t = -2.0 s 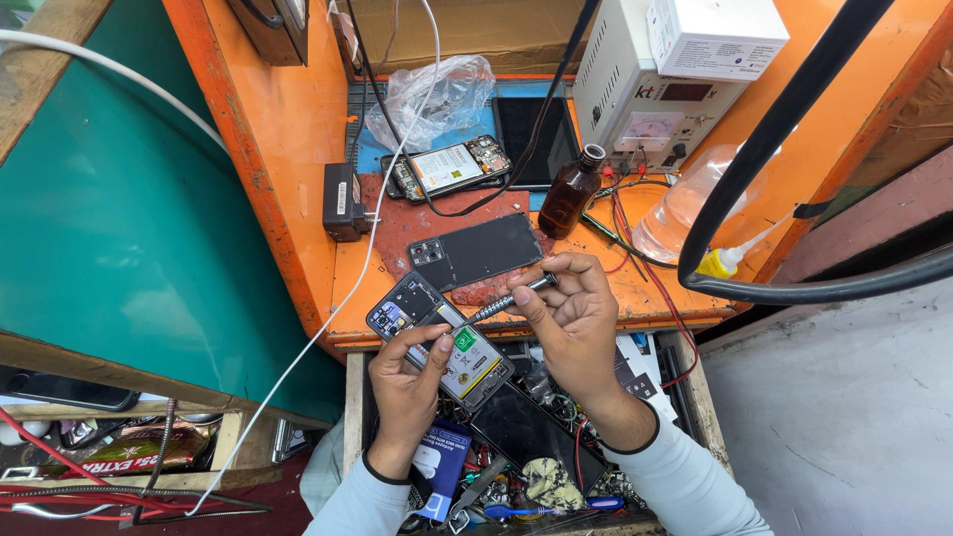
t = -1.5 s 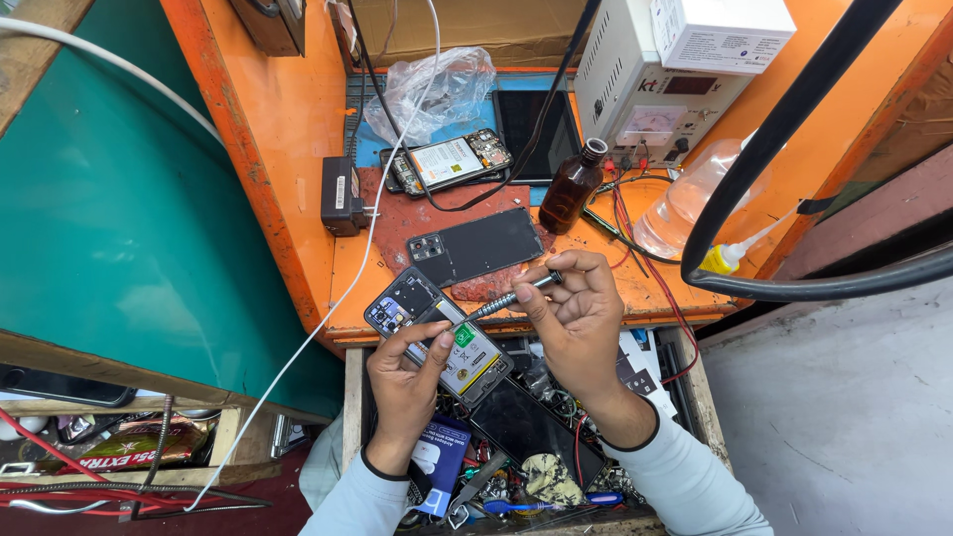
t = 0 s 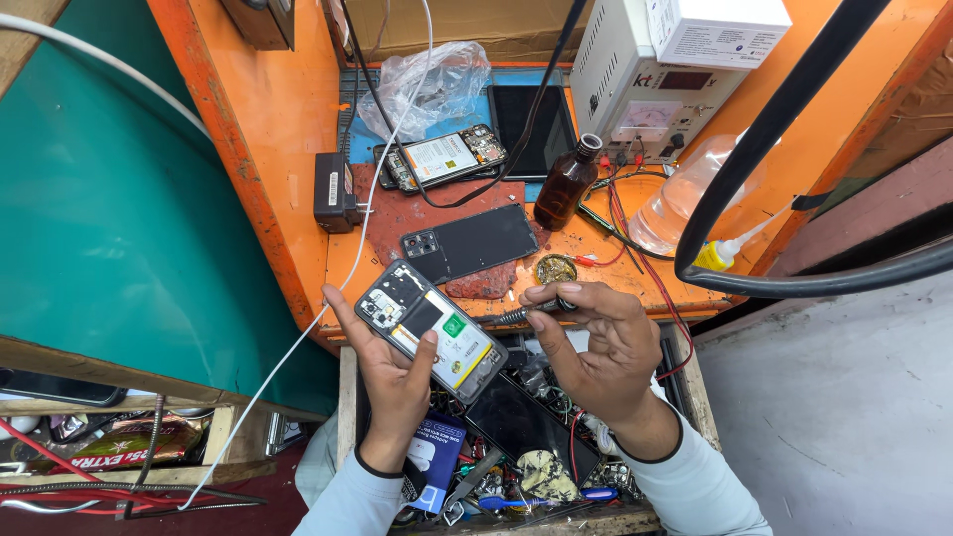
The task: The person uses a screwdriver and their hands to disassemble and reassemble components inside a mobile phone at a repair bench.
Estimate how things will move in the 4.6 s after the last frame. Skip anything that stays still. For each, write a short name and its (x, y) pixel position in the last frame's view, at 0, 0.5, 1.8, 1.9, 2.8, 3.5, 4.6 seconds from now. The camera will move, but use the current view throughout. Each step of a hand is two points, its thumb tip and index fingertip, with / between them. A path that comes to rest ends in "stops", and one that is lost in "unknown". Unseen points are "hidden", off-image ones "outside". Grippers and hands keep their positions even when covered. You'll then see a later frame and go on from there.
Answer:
opened phone with green battery sticker: (430, 332) (463, 350) (468, 355) (464, 352) (432, 332) stops
black precision screwdriver: (521, 313) (515, 300) (517, 303) (516, 310) (507, 353) (498, 353) (488, 367)
left hand: (431, 334)/(330, 290) (462, 352)/(366, 291) (466, 356)/(378, 288) (462, 353)/(373, 287) (419, 351)/(338, 285) (418, 347)/(338, 285) (419, 342)/(354, 281)
right hand: (539, 316)/(568, 285) (529, 308)/(561, 288) (530, 310)/(561, 295) (530, 314)/(561, 296) (509, 345)/(530, 326) (488, 351)/(500, 331) (472, 373)/(480, 348)

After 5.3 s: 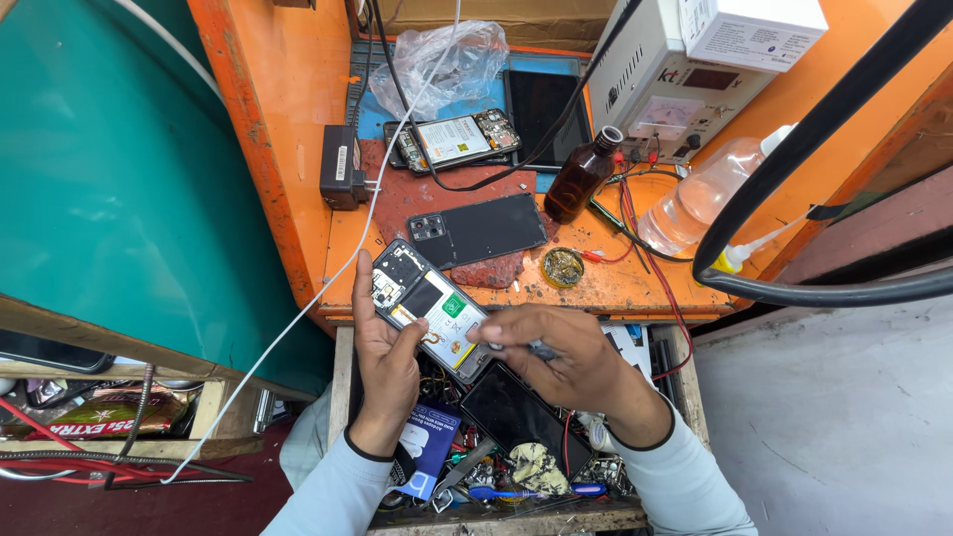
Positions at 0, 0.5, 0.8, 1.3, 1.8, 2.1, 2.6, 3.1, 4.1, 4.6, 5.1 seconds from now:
black precision screwdriver: (497, 348) (483, 372) (485, 373) (499, 354) (498, 359) (500, 353) (506, 356) (499, 361) (496, 358) (493, 353) (496, 344)
left hand: (423, 323)/(362, 255) (422, 323)/(370, 254) (422, 321)/(377, 255) (422, 321)/(367, 255) (422, 321)/(346, 257) stops
right hand: (493, 362)/(499, 342) (486, 395)/(494, 376) (488, 389)/(495, 367) (484, 368)/(496, 348) (492, 373)/(503, 353) (491, 371)/(500, 345) (490, 373)/(505, 352) (505, 363)/(496, 355) (496, 368)/(487, 359) (491, 368)/(490, 343) (503, 362)/(483, 335)

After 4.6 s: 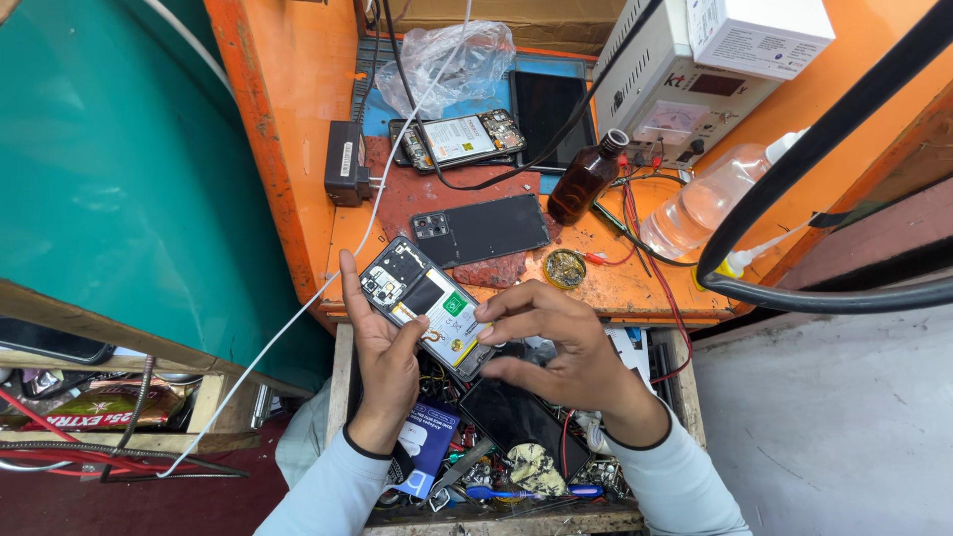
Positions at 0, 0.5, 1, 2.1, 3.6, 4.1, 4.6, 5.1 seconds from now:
opened phone with green battery sticker: (429, 308) (429, 308) (432, 315) (487, 389) (463, 362) stops
black precision screwdriver: (494, 351) (498, 343) (528, 342) (569, 245) (529, 283) (530, 288) (528, 291) (519, 292)
left hand: (424, 321)/(344, 256) (425, 321)/(347, 256) (428, 324)/(346, 258) (510, 365)/(507, 312) (478, 338)/(476, 320) (474, 333)/(472, 319) (474, 335)/(469, 314) (473, 332)/(422, 268)
right hand: (492, 367)/(491, 342) (503, 361)/(484, 334) (511, 352)/(517, 326) (592, 246)/(607, 219) (569, 254)/(565, 228) (562, 274)/(565, 245) (547, 290)/(560, 253) (539, 292)/(551, 262)

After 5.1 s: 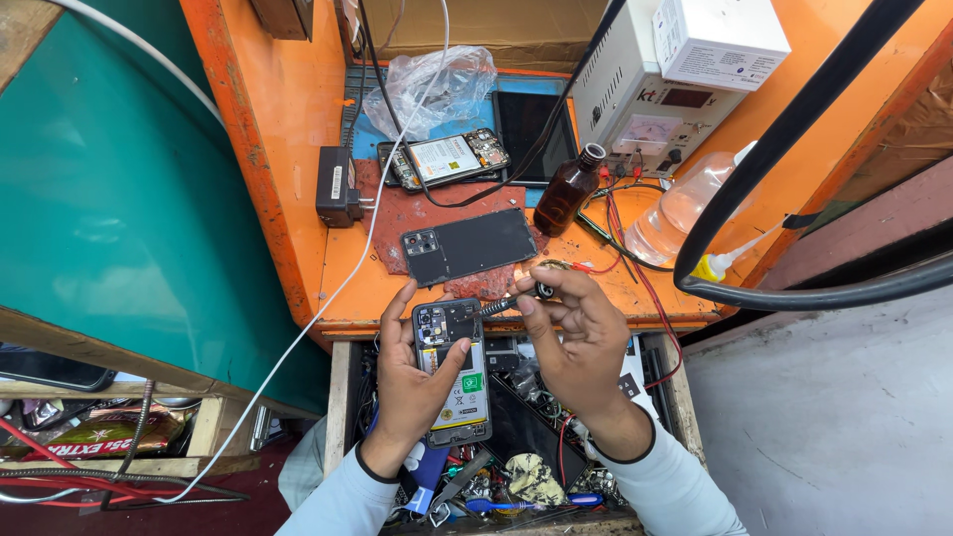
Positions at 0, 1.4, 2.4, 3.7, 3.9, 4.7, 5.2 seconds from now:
black precision screwdriver: (508, 302) (502, 299) (510, 299) (503, 318) (503, 316) (499, 315) (494, 327)
left hand: (465, 344)/(414, 283) (467, 346)/(453, 307) (461, 339)/(458, 325) (464, 342)/(461, 328) (465, 343)/(453, 312) (466, 346)/(434, 289) (465, 344)/(436, 288)
right hand: (527, 302)/(537, 272) (521, 297)/(532, 264) (535, 291)/(547, 258) (519, 314)/(527, 285) (520, 314)/(527, 285) (497, 317)/(506, 298) (482, 330)/(487, 315)

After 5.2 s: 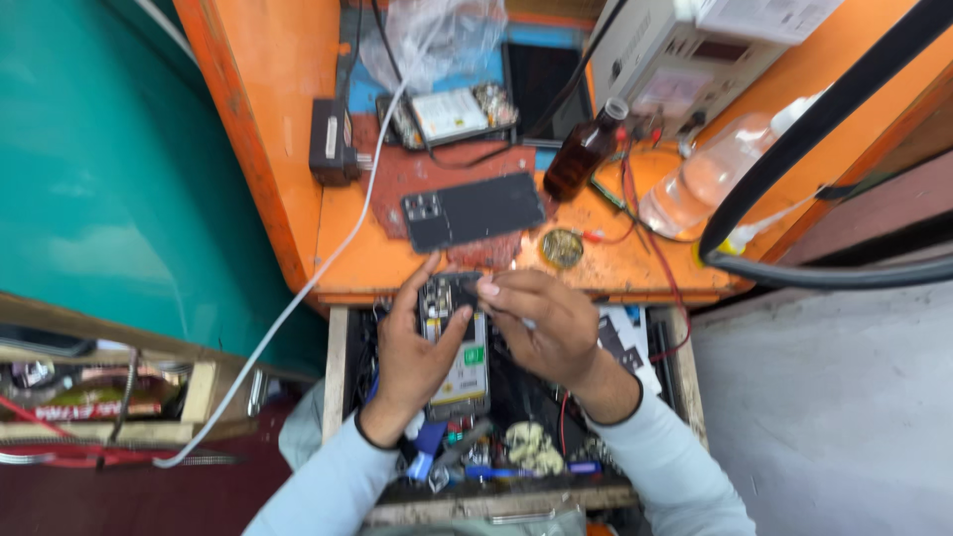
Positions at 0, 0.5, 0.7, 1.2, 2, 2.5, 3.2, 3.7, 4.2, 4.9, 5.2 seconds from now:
black precision screwdriver: (499, 296) (482, 290) (481, 292) (473, 298) (536, 221) (543, 226) (540, 215) (539, 246) (547, 217) (525, 254) (519, 259)
left hand: (466, 311)/(436, 251) (465, 303)/(433, 247) (465, 307)/(435, 251) (465, 307)/(435, 253) (455, 307)/(429, 256) (443, 299)/(445, 277) (441, 295)/(441, 270) (450, 301)/(451, 281) (448, 299)/(447, 280) (460, 305)/(454, 283) (460, 305)/(455, 287)
right hand: (486, 298)/(491, 283) (474, 303)/(491, 280) (468, 305)/(491, 293) (470, 306)/(484, 297) (549, 223)/(576, 203) (558, 231)/(589, 211) (556, 218)/(585, 198) (560, 234)/(586, 205) (559, 210)/(586, 194) (545, 245)/(573, 219) (535, 247)/(561, 217)

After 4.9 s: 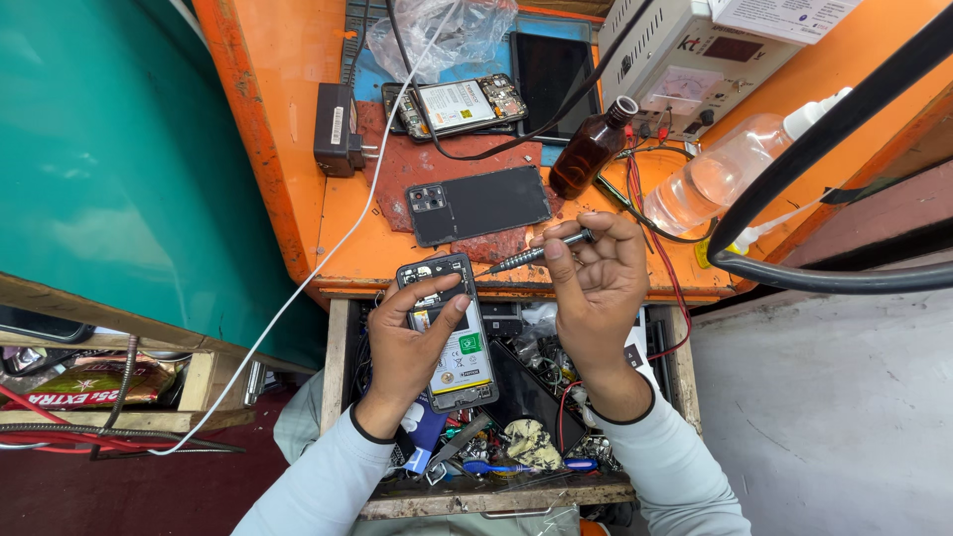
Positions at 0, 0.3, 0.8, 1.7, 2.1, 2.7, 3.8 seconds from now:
black precision screwdriver: (533, 255) (527, 259) (526, 260) (514, 348) (502, 372) (496, 383) (490, 397)
left hand: (465, 303)/(459, 282) (465, 304)/(460, 285) (462, 303)/(457, 290) (441, 294)/(426, 252) stops
right hand: (553, 246)/(582, 221) (543, 248)/(570, 219) (544, 249)/(569, 222) (522, 344)/(552, 310) (486, 377)/(500, 355) (481, 387)/(494, 367) (486, 424)/(489, 394)

